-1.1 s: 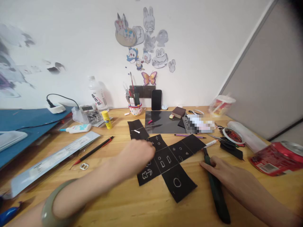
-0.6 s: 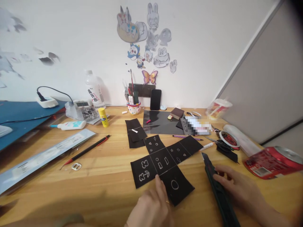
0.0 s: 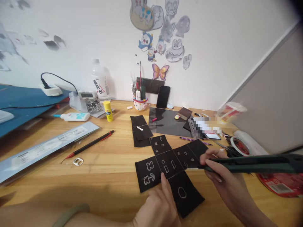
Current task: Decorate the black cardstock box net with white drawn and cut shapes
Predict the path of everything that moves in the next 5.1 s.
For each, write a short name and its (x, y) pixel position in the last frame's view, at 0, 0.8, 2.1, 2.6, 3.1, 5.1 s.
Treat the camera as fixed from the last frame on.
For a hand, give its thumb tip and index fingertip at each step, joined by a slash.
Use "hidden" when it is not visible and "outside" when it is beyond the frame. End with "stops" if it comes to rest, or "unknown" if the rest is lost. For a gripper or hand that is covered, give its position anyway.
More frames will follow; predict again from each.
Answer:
dark green utility knife: (253, 165) (212, 169) (199, 169) (196, 170) (195, 171) (194, 173)
left hand: (175, 198)/(168, 181) (172, 188)/(165, 178) (168, 182)/(165, 179) (168, 182)/(165, 178) (167, 185)/(165, 178) (161, 192)/(170, 181)
right hand: (205, 159)/(207, 157) (178, 158)/(181, 157) (173, 161)/(173, 162) (172, 166)/(170, 162) (172, 163)/(171, 163) (174, 166)/(174, 167)

